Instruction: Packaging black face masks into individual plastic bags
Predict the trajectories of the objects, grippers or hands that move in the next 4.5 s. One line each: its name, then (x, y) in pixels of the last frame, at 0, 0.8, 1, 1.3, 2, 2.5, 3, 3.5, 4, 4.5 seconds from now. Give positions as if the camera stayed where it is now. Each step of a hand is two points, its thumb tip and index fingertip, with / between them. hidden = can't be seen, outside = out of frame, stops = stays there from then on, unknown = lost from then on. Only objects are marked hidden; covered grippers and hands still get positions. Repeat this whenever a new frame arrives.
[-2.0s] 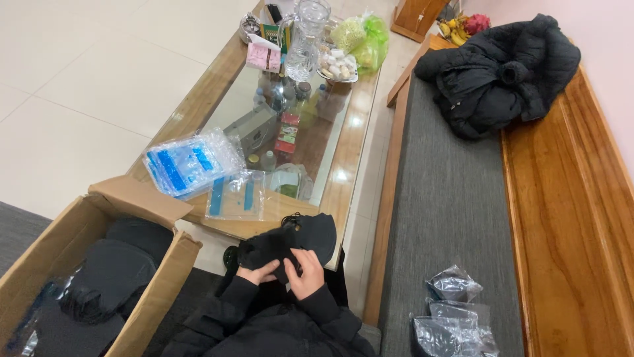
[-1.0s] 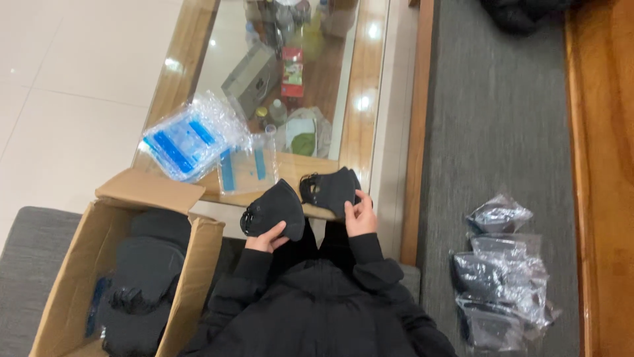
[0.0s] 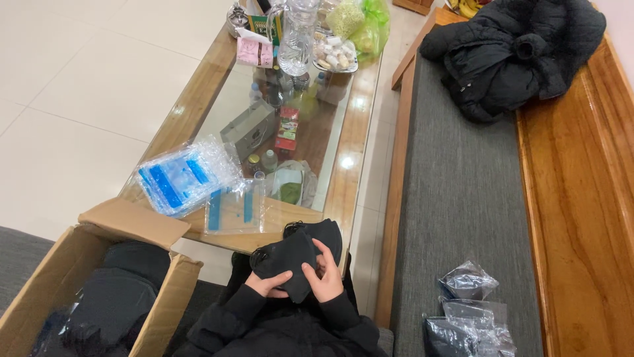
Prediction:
stack of black face masks: (284, 262) (279, 261) (268, 258) (269, 259) (267, 260) (249, 248) (259, 249) (272, 254) (288, 264) (287, 271)
black face mask: hidden hidden (280, 250) (281, 251) (286, 247) (321, 240) (321, 239) (323, 238) stops
left hand: (292, 274)/(286, 256) (291, 268)/(286, 258) (285, 263)/(282, 252) (287, 266)/(285, 258) (289, 269)/(272, 254) (262, 259)/(249, 252) (271, 260)/(259, 254) (286, 268)/(267, 253) (296, 275)/(292, 260) (296, 281)/(291, 267)
right hand: (305, 263)/(313, 240) (304, 262)/(305, 253) (296, 268)/(298, 259) (299, 268)/(299, 261) (304, 261)/(306, 256) (330, 258)/(335, 253) (315, 261)/(327, 245) (320, 257)/(328, 243) (305, 263)/(316, 236) (311, 257)/(309, 253)

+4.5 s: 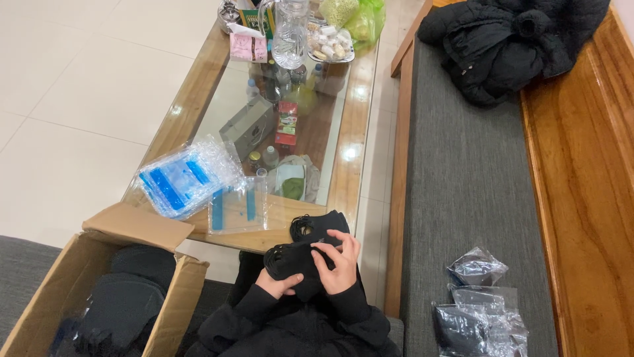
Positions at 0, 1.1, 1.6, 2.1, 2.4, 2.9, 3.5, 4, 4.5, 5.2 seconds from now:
stack of black face masks: (292, 266) (276, 252) (262, 242) (266, 245) (267, 245) (284, 250) (292, 261) (290, 264) (272, 251) (255, 240)
black face mask: hidden (288, 243) (322, 231) (322, 230) (323, 231) (327, 227) (327, 227) (327, 227) (327, 227) hidden
black face mask: hidden hidden hidden hidden hidden hidden hidden hidden (289, 238) (316, 230)
left hand: (302, 276)/(297, 261) (289, 261)/(280, 244) (275, 254)/(262, 245) (279, 257)/(266, 248) (281, 257)/(268, 249) (298, 262)/(280, 248) (298, 270)/(294, 254) (297, 272)/(292, 260) (288, 257)/(282, 244) (270, 253)/(258, 245)
right hand: (315, 251)/(312, 247) (312, 252)/(311, 249) (335, 244)/(339, 239) (336, 246)/(344, 237) (336, 246)/(347, 233) (316, 244)/(323, 230) (312, 249)/(321, 224) (311, 251)/(307, 246) (300, 260)/(300, 253) (324, 247)/(327, 244)

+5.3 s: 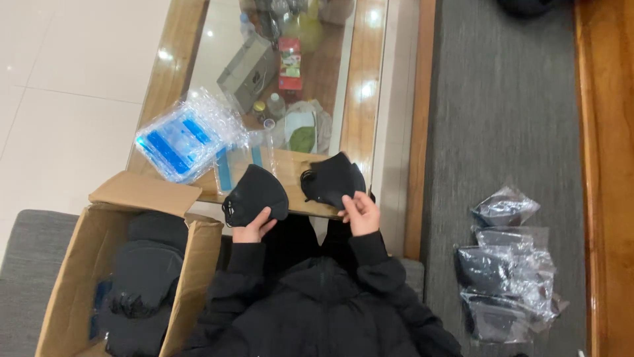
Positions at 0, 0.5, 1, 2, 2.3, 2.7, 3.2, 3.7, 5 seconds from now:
stack of black face masks: (257, 197) (271, 198) (275, 200) (304, 220) (305, 221) (301, 222) (280, 210) (282, 207) (273, 202)
black face mask: hidden hidden hidden hidden hidden hidden (293, 198) (292, 201) (331, 184)
left hand: (271, 206)/(259, 203) (285, 212)/(273, 207) (289, 214)/(276, 207) (311, 229)/(304, 207) (313, 232)/(308, 217) (310, 229)/(303, 216) (297, 214)/(290, 203) (302, 217)/(292, 204) (287, 214)/(273, 203)
right hand: (345, 198)/(346, 195) (349, 199)/(359, 190) (343, 201)/(348, 189) (323, 205)/(331, 181) (326, 205)/(325, 189) (321, 208)/(323, 207) (309, 219)/(308, 209) (318, 211)/(314, 206) (342, 200)/(349, 184)

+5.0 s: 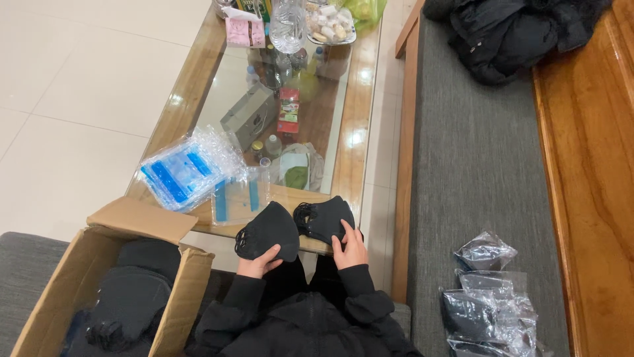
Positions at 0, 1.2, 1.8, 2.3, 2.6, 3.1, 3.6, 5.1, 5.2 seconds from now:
stack of black face masks: (268, 234) (298, 253) (278, 242) (282, 240) (261, 228) (264, 232) (273, 234) (300, 251) (301, 253)
black face mask: hidden hidden (285, 236) (292, 230) (319, 214) (327, 218) stops
left hand: (281, 246)/(267, 235) (305, 262)/(300, 245) (293, 250)/(289, 238) (296, 250)/(289, 239) (273, 239)/(261, 230) (275, 242)/(264, 238) (286, 245)/(271, 238) (306, 264)/(300, 246) (308, 264)/(304, 246)
right hand: (334, 236)/(341, 221) (318, 237)/(319, 220) (306, 249)/(307, 238) (315, 241)/(309, 237) (335, 229)/(337, 224) (342, 232)/(348, 225) (337, 233)/(344, 220) (318, 238)/(323, 216) (321, 238)/(321, 221)

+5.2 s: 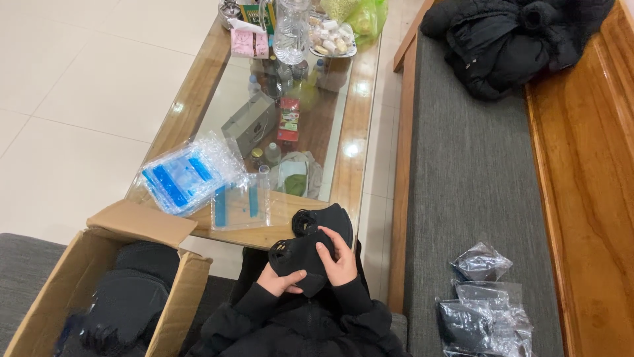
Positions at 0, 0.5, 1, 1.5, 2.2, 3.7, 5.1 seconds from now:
stack of black face masks: (299, 259) (289, 258) (281, 248) (257, 235) (263, 237) (301, 261) (257, 236)
black face mask: hidden (292, 252) (288, 240) (320, 226) (323, 226) (326, 219) hidden
left hand: (305, 271)/(303, 253) (299, 265)/(294, 252) (295, 260)/(290, 241) (269, 246)/(257, 238) (274, 251)/(261, 243) (306, 272)/(301, 257) (267, 245)/(256, 239)
right hand: (319, 244)/(320, 228) (314, 250)/(315, 241) (311, 251)/(311, 249) (337, 239)/(338, 236) (344, 239)/(350, 233) (318, 241)/(319, 227) (337, 237)/(338, 231)

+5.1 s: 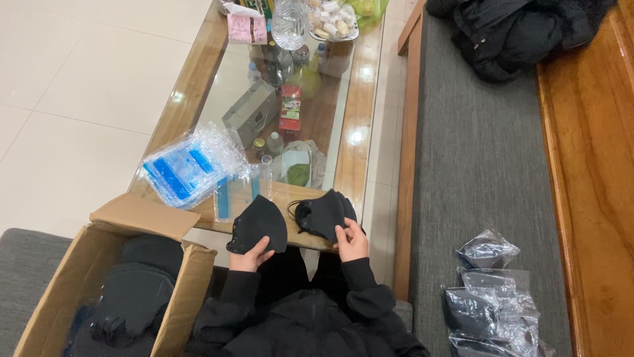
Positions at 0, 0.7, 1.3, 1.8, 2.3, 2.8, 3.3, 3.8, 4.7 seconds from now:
stack of black face masks: (259, 227) (263, 230) (274, 231) (295, 239) (299, 245) (297, 249) (284, 240) (255, 223) (271, 226)
black face mask: hidden hidden hidden hidden hidden (300, 244) (291, 231) (323, 216) (324, 215)
left hand: (269, 236)/(259, 231) (274, 241)/(263, 235) (284, 240)/(274, 234) (304, 247)/(293, 244) (305, 254)/(298, 238) (304, 254)/(298, 239) (297, 248)/(291, 236) (267, 236)/(259, 237) (281, 239)/(275, 236)
right hand: (340, 227)/(341, 221) (341, 228)/(347, 218) (338, 229)/(345, 217) (329, 228)/(331, 214) (319, 233)/(325, 210) (316, 236)/(316, 223) (313, 239)/(311, 236) (340, 226)/(343, 222) (341, 228)/(349, 213)

